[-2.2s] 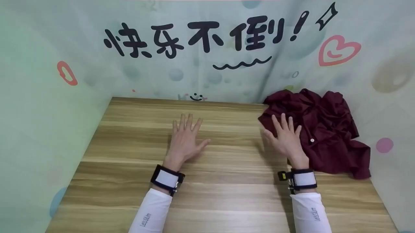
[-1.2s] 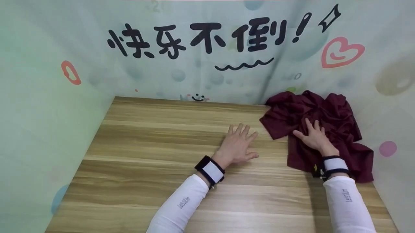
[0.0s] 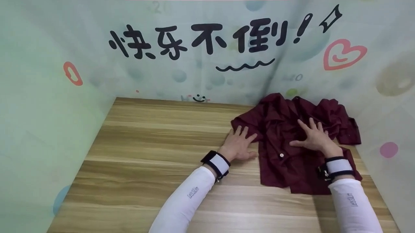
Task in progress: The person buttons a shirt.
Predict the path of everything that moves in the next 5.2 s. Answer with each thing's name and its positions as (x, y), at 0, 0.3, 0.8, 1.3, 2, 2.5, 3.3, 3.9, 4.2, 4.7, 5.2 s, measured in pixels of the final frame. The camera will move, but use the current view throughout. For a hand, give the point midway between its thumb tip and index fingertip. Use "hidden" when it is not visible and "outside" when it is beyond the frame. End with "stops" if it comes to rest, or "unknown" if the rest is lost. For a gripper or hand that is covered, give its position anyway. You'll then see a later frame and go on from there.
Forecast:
burgundy button-up shirt: (296, 141) (293, 142) (271, 143) (257, 147) (258, 148) (246, 148) (230, 148) (231, 150) (233, 150) (234, 150) (230, 149)
left hand: (255, 140) (258, 146) (234, 146) (215, 143) (224, 138) (213, 138) (188, 130) (169, 126) (154, 123) (183, 123) (202, 146)
right hand: (292, 127) (286, 134) (262, 133) (255, 135) (281, 131) (268, 132) (274, 122) (283, 124) (289, 121) (270, 130) (248, 147)

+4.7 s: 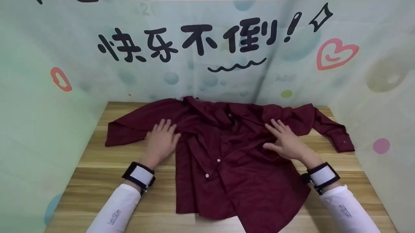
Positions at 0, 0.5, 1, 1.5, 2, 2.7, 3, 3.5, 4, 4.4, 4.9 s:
burgundy button-up shirt: (229, 152) (225, 151) (220, 146) stops
left hand: (176, 126) (197, 149) (188, 138) (183, 139) (182, 160) (176, 162) (167, 167) (185, 171) (195, 179) (210, 202) (196, 139)
right hand: (264, 130) (244, 148) (240, 129) (244, 130) (213, 137) (212, 130) (214, 127) unknown

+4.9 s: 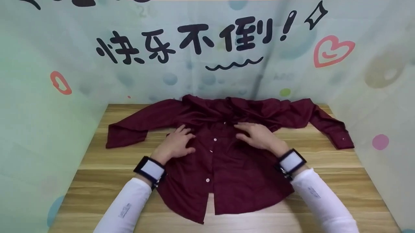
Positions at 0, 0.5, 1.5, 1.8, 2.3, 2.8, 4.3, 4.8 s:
burgundy button-up shirt: (218, 146) (224, 154) (219, 154) stops
left hand: (196, 139) (200, 148) (186, 121) (174, 118) (186, 120) unknown
right hand: (234, 127) (257, 148) (234, 123) (242, 125) (257, 105) (280, 108) (236, 94) (239, 93)

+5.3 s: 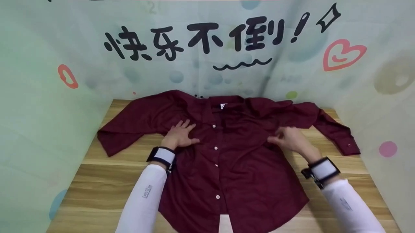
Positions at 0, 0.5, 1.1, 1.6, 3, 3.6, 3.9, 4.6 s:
right hand: (270, 133) (283, 149) (273, 137) (266, 141) (285, 144) (257, 133) (260, 132) (244, 132)

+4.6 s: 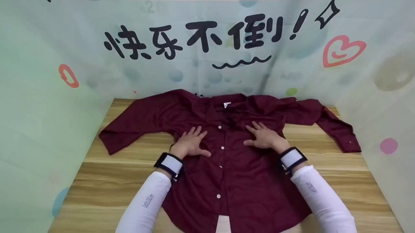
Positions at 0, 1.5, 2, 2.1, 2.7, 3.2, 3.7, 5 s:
right hand: (244, 130) (214, 91) (225, 99) (227, 110) (238, 126) (225, 108) (222, 113) (221, 104)

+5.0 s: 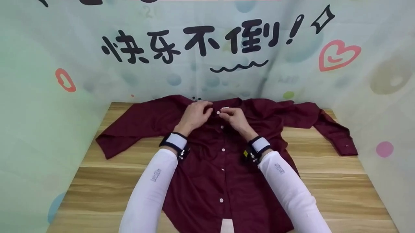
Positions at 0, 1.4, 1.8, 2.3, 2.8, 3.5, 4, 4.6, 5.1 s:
left hand: (211, 102) (211, 113) (212, 114) (211, 114) (211, 114) (214, 109) (215, 112) stops
right hand: (219, 108) (240, 136) (231, 115) (230, 112) (234, 108) (226, 114) (220, 116) stops

